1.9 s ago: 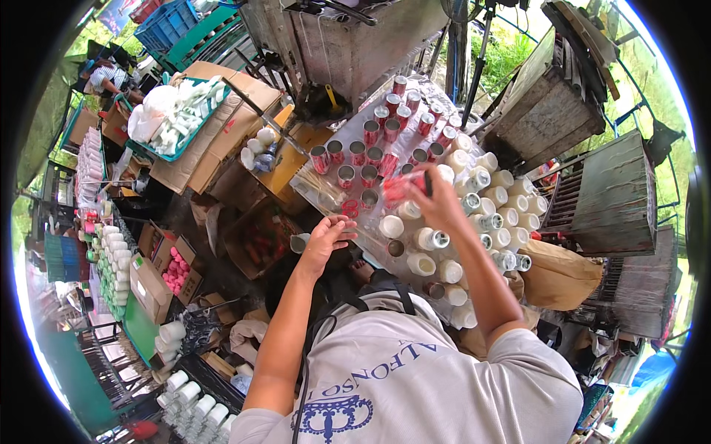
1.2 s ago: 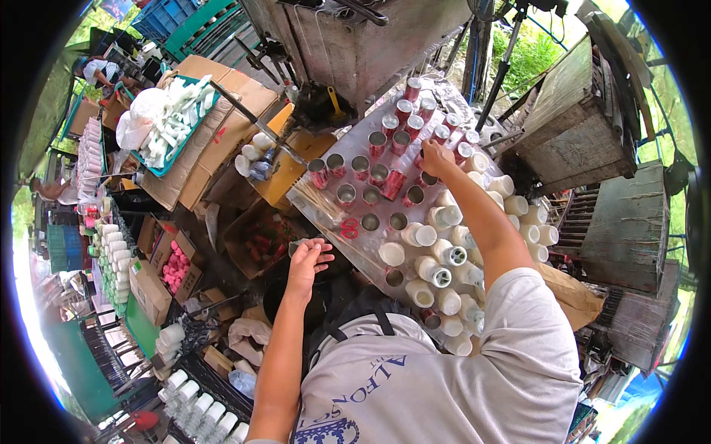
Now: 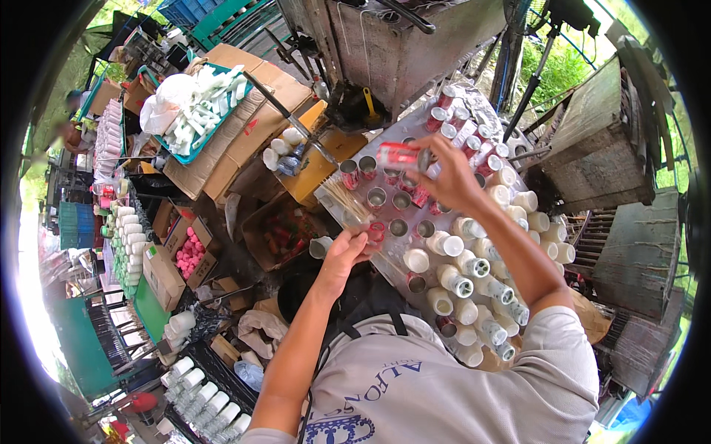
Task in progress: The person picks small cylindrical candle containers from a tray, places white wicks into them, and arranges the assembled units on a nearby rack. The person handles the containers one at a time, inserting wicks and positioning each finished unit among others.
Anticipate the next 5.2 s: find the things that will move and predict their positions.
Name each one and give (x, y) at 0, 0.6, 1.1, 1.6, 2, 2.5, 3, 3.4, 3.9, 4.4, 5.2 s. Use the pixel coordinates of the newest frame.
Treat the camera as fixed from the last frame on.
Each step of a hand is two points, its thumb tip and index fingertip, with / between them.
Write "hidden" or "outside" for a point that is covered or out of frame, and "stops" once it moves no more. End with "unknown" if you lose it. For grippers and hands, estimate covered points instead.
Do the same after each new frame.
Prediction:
red metal can mold: (401, 157) (345, 242) (349, 256) (350, 250) (348, 246) (345, 263) (313, 246) (356, 248) (383, 252) (388, 255) (403, 234)
white candle with green flecks: hidden hidden hidden hidden (363, 257) (370, 266) (384, 263) (406, 269) (546, 245) (523, 247) (513, 233)
left hand: (360, 233)/(370, 226) (329, 217)/(350, 221) (331, 222)/(343, 227) (327, 218)/(355, 223) (320, 219)/(344, 225) (354, 246)/(340, 223) (297, 224)/(308, 209) (337, 219)/(356, 222) (371, 226)/(389, 231) (377, 232)/(392, 234) (364, 231)/(380, 235)
right hand: (413, 173)/(414, 147) (389, 250)/(388, 234) (371, 272)/(371, 258) (368, 260)/(372, 256) (374, 271)/(380, 268) (366, 285)/(367, 250) (381, 294)/(385, 257) (398, 299)/(406, 259) (545, 255)/(558, 244) (523, 257)/(533, 240) (411, 244)/(412, 211)

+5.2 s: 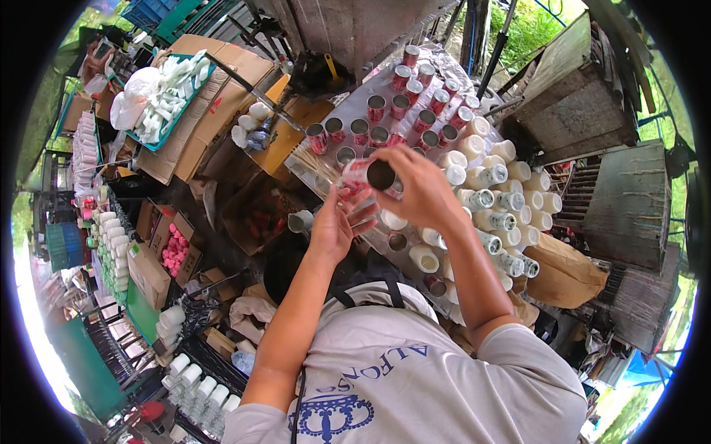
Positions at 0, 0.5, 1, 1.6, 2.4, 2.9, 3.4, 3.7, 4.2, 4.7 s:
red metal can mold: (369, 175) (388, 87) (386, 92) stops
wax-streaked red can mold: (412, 91) (415, 91) (418, 92) (421, 83) (304, 198) (308, 195) (300, 201) (317, 204) (320, 188) (352, 190)
white candle with green flecks: hidden hidden hidden hidden hidden hidden (336, 222) (356, 224) (390, 234) (557, 205)
left hand: (334, 187)/(351, 190) (298, 216)/(308, 213) (288, 223)/(298, 220) (291, 213)/(303, 210) (303, 187)/(312, 190) (311, 185)/(321, 181) (289, 180)/(300, 182) (322, 186)/(322, 183) (312, 176)/(319, 166) (346, 177)/(361, 174)
right hand: (382, 192)/(379, 156) (395, 94)/(392, 76) (409, 85)/(428, 71) (413, 89)/(423, 71) (335, 229)/(342, 204) (342, 219)/(345, 212) (361, 233)/(362, 230) (347, 238)/(354, 207) (381, 266)/(383, 215) (554, 212)/(568, 208)

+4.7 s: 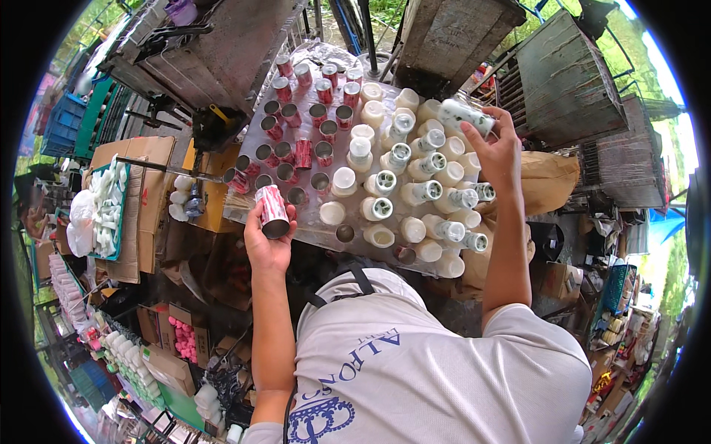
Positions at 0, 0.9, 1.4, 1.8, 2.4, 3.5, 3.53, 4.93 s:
wax-streaked red can mold: (272, 211) (334, 202) (332, 206) (308, 203) (299, 93) (305, 97) stops
red metal can mold: (324, 91) (324, 91) (324, 91) (324, 91) hidden (321, 84) (317, 90) (281, 230)
white candle with green flecks: (465, 118) (463, 166) hidden hidden hidden hidden hidden hidden
left hand: (258, 203)/(272, 194) (321, 189)/(338, 187) (318, 192)/(332, 188) (282, 194)/(302, 191) (256, 238)/(268, 237) (253, 241)/(262, 235) (254, 239)/(263, 232) (261, 228)/(278, 219)
right hand: (465, 125)/(480, 114) (461, 176)/(467, 155) (405, 186)/(400, 149) (323, 213)/(295, 187) (306, 96)/(300, 83) (324, 88)/(316, 72) (320, 94)/(312, 77) (286, 221)/(286, 216)

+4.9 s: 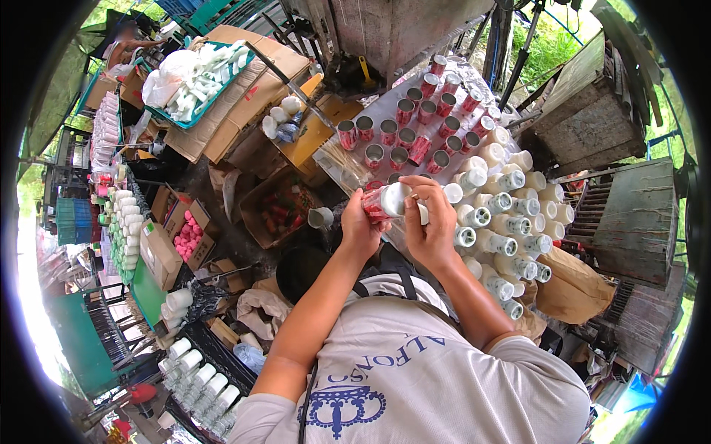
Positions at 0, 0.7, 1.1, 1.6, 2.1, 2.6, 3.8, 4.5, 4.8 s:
red metal can mold: (381, 202) (389, 201) (414, 184) (400, 185) (400, 191) (428, 191) (464, 116) stops
white candle with green flecks: (398, 200) (448, 197) (588, 219) (549, 220) (551, 215) hidden hidden hidden hidden
left hand: (357, 189)/(379, 191) (374, 182)/(392, 191) (403, 174)/(420, 184) (398, 174)/(416, 182) (401, 184)/(416, 185) (407, 174)/(430, 182) (385, 166)/(397, 170) (389, 173)/(401, 176) (378, 175)/(391, 178)
right hand: (410, 199)/(415, 195) (453, 203)/(467, 179) (597, 233)/(599, 222) (548, 224)/(557, 213) (546, 222)/(559, 209) (438, 209)/(455, 168) (481, 134)/(481, 123) (468, 125)/(473, 110) (471, 132)/(470, 118)

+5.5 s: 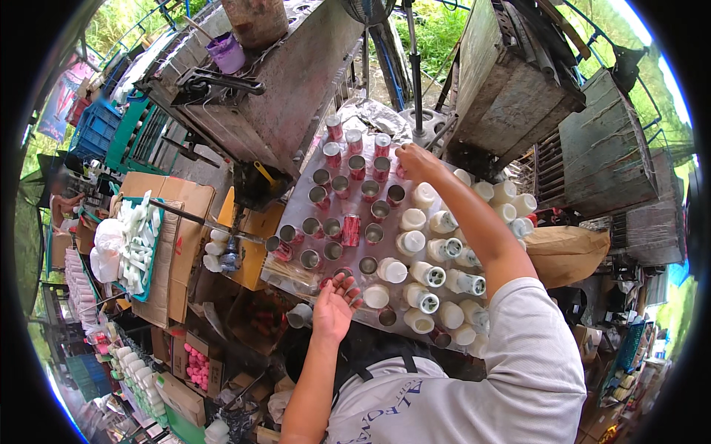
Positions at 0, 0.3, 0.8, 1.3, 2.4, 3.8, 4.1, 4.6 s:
red can mold with white wax: (402, 164) (403, 172) (345, 279) (279, 367) (279, 437) (281, 435) outside (293, 438)
left hand: (328, 282)/(341, 277) (342, 276)/(353, 268) (314, 265)/(328, 253) (252, 373)/(255, 361) outside outside/(271, 430) (273, 439)/(274, 434) (274, 442)/(277, 436)
right hand: (405, 170)/(403, 159) (410, 185)/(406, 162) (363, 304)/(345, 291) (286, 383)/(267, 365) (273, 431)/(275, 434) outside/(264, 431) outside outside

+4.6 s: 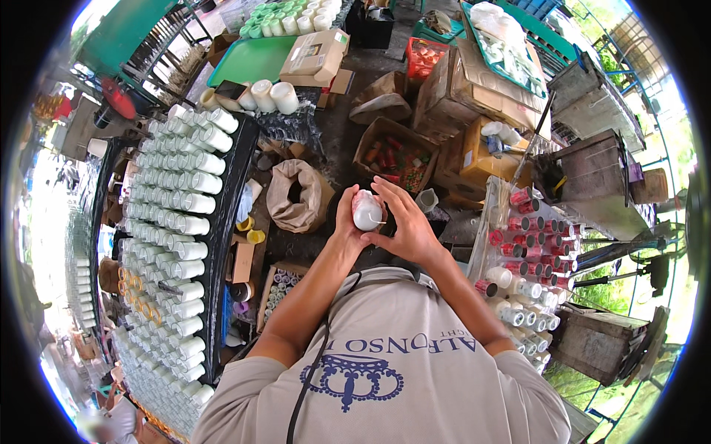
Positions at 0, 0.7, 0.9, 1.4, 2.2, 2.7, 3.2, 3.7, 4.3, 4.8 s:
red can mold with white wax: (367, 211) (380, 187) (365, 190) (351, 191) (348, 197) (349, 197) (336, 202) (349, 197) (347, 201) (337, 191)
left hand: (356, 184)/(369, 190) (377, 206)/(366, 168) (381, 204)/(359, 166) (377, 192)/(365, 174) (344, 185)/(345, 169) (364, 189)/(352, 173) (335, 190)/(329, 169) (352, 184)/(345, 170) (347, 180)/(356, 172) (323, 174)/(337, 163)
right hand: (366, 238)/(375, 188) (370, 202)/(371, 173) (405, 196)/(363, 165) (408, 193)/(372, 166) (359, 209)/(362, 176) (366, 193)/(364, 179) (365, 198)/(364, 190) (355, 197)/(349, 189) (362, 189)/(351, 197) (363, 182)/(358, 180)

